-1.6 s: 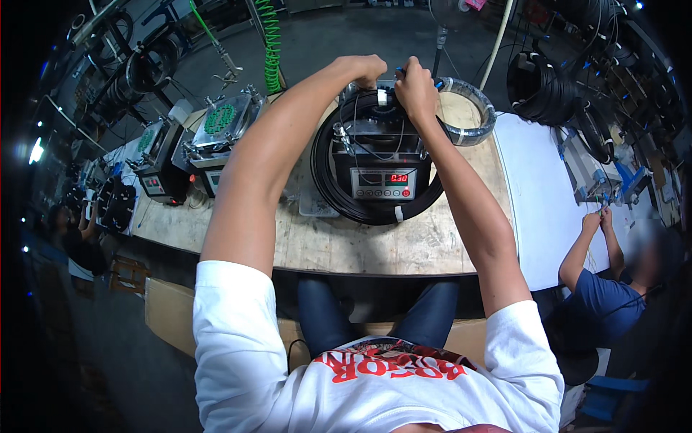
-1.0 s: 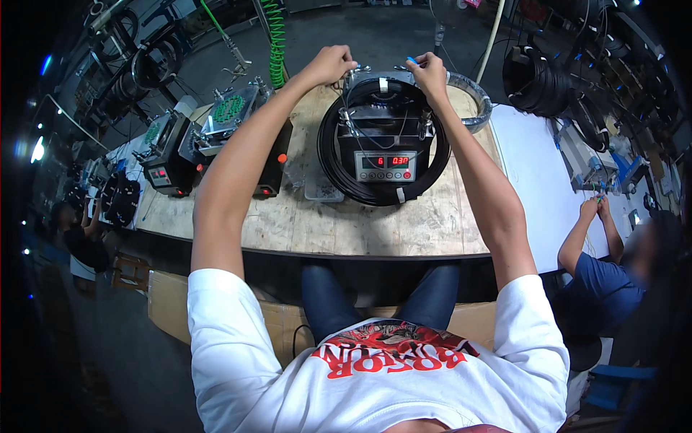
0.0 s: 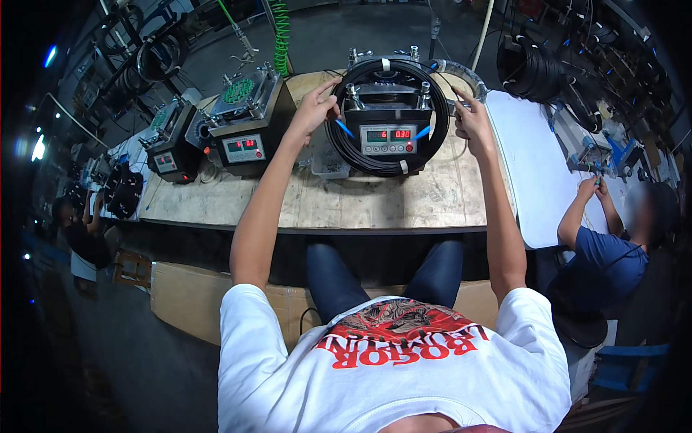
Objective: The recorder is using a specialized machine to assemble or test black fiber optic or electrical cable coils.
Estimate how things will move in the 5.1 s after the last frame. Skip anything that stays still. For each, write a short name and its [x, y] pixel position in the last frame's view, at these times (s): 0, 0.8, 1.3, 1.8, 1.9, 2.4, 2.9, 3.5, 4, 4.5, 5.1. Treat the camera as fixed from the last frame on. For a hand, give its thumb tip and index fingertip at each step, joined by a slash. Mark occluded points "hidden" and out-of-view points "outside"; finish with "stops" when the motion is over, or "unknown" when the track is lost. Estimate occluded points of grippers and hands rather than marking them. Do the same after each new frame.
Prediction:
black cable coil with blue connectors: [387, 117] [386, 116] [387, 111] [386, 208] [387, 221] stops
square metal fixture plate with blue ring: [385, 70] [385, 70] [385, 70] [385, 70] [385, 70] [385, 70] [385, 70] [387, 72] [372, 57] [356, 43] [351, 43]
left hand: [335, 96]/[339, 81] [327, 120]/[327, 112] [332, 114]/[322, 91] [332, 210]/[327, 181] [336, 220]/[333, 196] [336, 211]/[334, 192] [338, 169]/[337, 161] [365, 74]/[361, 75] [355, 72]/[355, 68] [347, 69]/[330, 79] [333, 74]/[330, 75]
right hand: [458, 103]/[455, 87] [438, 120]/[445, 98] [444, 113]/[447, 94] [441, 210]/[448, 182] [438, 219]/[443, 195] [430, 212]/[439, 196] [443, 168]/[443, 160] [413, 70]/[415, 77] [391, 37]/[393, 42] [417, 57]/[418, 50] [429, 67]/[423, 64]

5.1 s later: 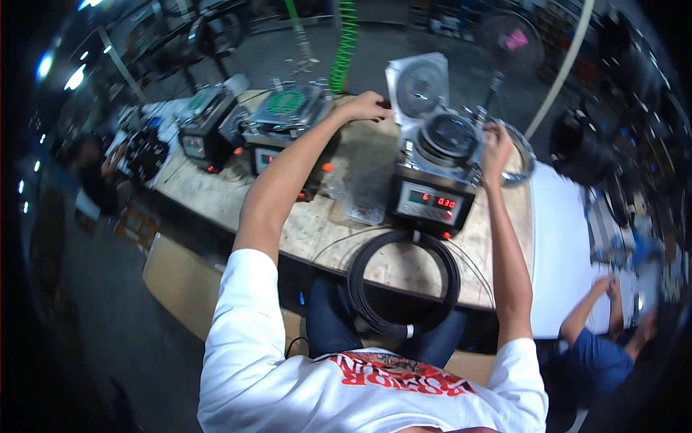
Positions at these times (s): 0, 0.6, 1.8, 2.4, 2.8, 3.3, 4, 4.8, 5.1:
metal spray gun on green hose: [305, 60] [309, 54] [383, 45] [435, 52] [450, 71] [462, 77] [435, 53] [473, 54] [488, 66]
dark round polishing pad: [450, 134] [450, 134] [450, 134] [450, 134] [450, 134] [450, 134] [450, 134] [457, 133] [473, 137]
left hand: [393, 112]/[389, 111] [318, 38]/[311, 32] [364, 15]/[373, 17] [409, 22]/[416, 22] [407, 93]/[408, 87] [403, 100]/[404, 90] [400, 104]/[403, 91] [440, 144]/[451, 134] [443, 148]/[456, 139]
right hand: [494, 135]/[488, 130] [509, 141]/[501, 141] [487, 119]/[482, 117] [407, 49]/[395, 54] [433, 55]/[430, 63] [440, 67]/[449, 73] [420, 46]/[405, 32] [448, 47]/[439, 40] [448, 51]/[440, 48]

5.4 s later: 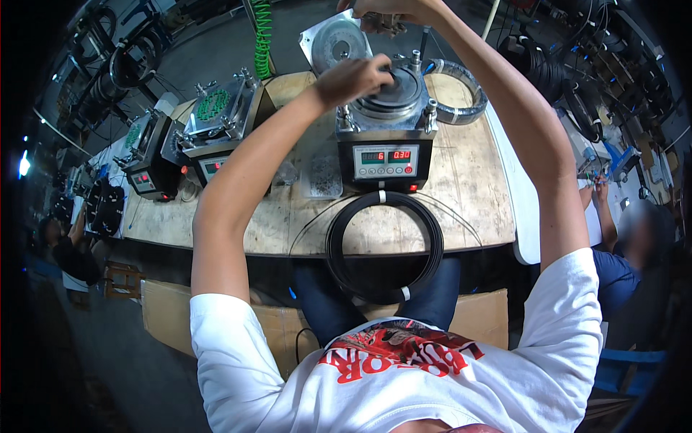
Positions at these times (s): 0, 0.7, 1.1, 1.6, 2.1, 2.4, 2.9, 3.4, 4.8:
metal spray gun on green hose: [384, 22] [378, 41] [365, 22] [387, 9] [388, 11] [371, 18] [313, 30] [233, 26] hidden
dark round polishing pad: [394, 83] [339, 61] [341, 64] [386, 86] [391, 83] [384, 87] stops
clear bottle with orange cap: [285, 173] [285, 173] [285, 173] [285, 173] [285, 173] [285, 173] [285, 173] [285, 173] [269, 181]
left hand: [380, 93]/[389, 86] [341, 74]/[338, 52] [343, 76]/[330, 46] [380, 100]/[395, 92] [383, 100]/[395, 89] [351, 71]/[362, 65] outside outside [288, 167]/[261, 149]
right hand: [361, 11]/[358, 16] [360, 29]/[366, 37] [346, 9]/outside outside outside [354, 16]/[354, 17] [312, 28]/[308, 42] [417, 79]/[410, 69] [423, 71]/[410, 63]

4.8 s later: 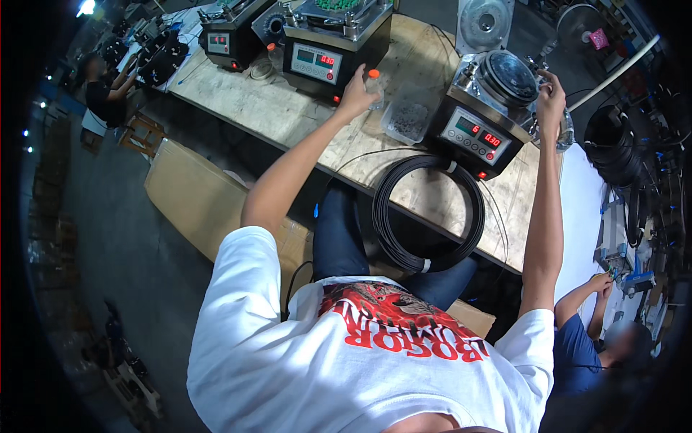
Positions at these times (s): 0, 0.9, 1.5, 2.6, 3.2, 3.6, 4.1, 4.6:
clear bottle with orange cap: [374, 90] [575, 68] [553, 89] [549, 77] [569, 70] [435, 41] [379, 91] [394, 99]
left hand: [381, 94]/[363, 65] [540, 59]/[536, 42] [474, 45]/[469, 21] [471, 50]/[464, 22] [544, 66]/[534, 48] [431, 43]/[411, 34] [386, 95]/[372, 81] [463, 37]/[456, 28]
right hand: [547, 87]/[541, 73] [528, 65]/[544, 51] [551, 85]/[542, 69] [542, 88]/[539, 68] [525, 72]/[537, 57] [537, 83]/[540, 75] [544, 86]/[540, 79] [540, 92]/[535, 81]

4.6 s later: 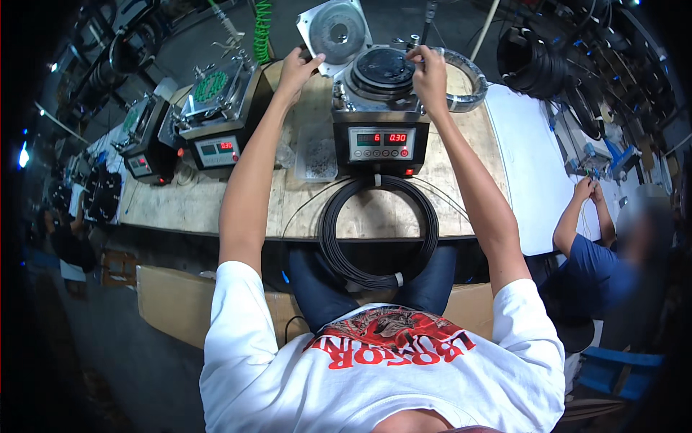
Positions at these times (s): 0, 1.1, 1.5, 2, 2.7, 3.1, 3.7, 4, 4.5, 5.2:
black cable coil with blue connectors: [378, 231] [378, 231] [378, 231] [378, 231] [378, 231] [378, 231] [378, 231] [378, 231] [377, 231] [383, 250]
square metal fixture plate with blue ring: [335, 32] [388, 42] [384, 55] [380, 63] stops
left hand: [326, 57]/[318, 51] [366, 70]/[344, 29] [353, 64]/[342, 48] [349, 73]/[339, 60] [349, 96]/[339, 63] [362, 63]/[356, 38] [358, 50]/[361, 40] [344, 57]/[349, 41] [316, 199]/[322, 196] [302, 198]/[312, 199]
right hand: [420, 64]/[410, 57] [419, 50]/[423, 32] [416, 62]/[418, 46] [415, 70]/[419, 56] [415, 97]/[417, 64] [399, 66]/[411, 44] [392, 45]/[401, 41] [411, 55]/[408, 49] [431, 183]/[425, 173] [490, 187]/[482, 188]

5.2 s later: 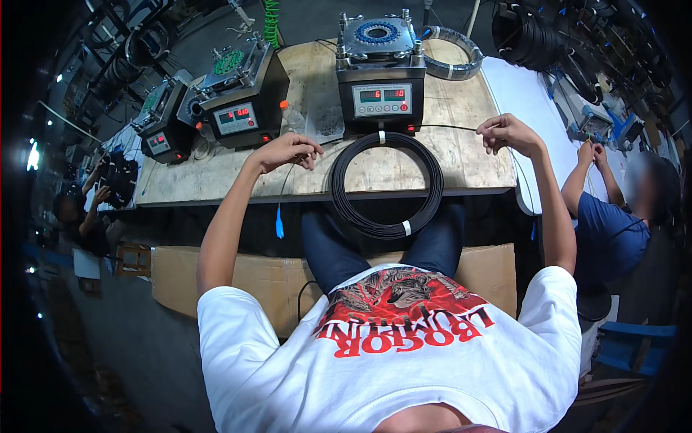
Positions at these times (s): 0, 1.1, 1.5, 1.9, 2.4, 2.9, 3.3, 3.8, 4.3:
black cable coil with blue connectors: [386, 185] [385, 151] [385, 149] [383, 150] [383, 154] [385, 154] [385, 156] [366, 161] [361, 163]
left hand: [312, 152]/[321, 154] [369, 106]/[372, 105] [395, 107]/[399, 104] [397, 123]/[400, 126] [396, 131]/[397, 127] [393, 147]/[395, 137] [391, 148]/[394, 142] [328, 128]/[327, 124] [333, 136]/[334, 129]
right hand: [486, 134]/[479, 136] [441, 79]/[433, 77] [408, 109]/[406, 105] [407, 112]/[406, 110] [405, 117]/[395, 113] [399, 132]/[389, 130] [397, 139]/[390, 132] [407, 138]/[399, 140] [406, 141]/[399, 143]

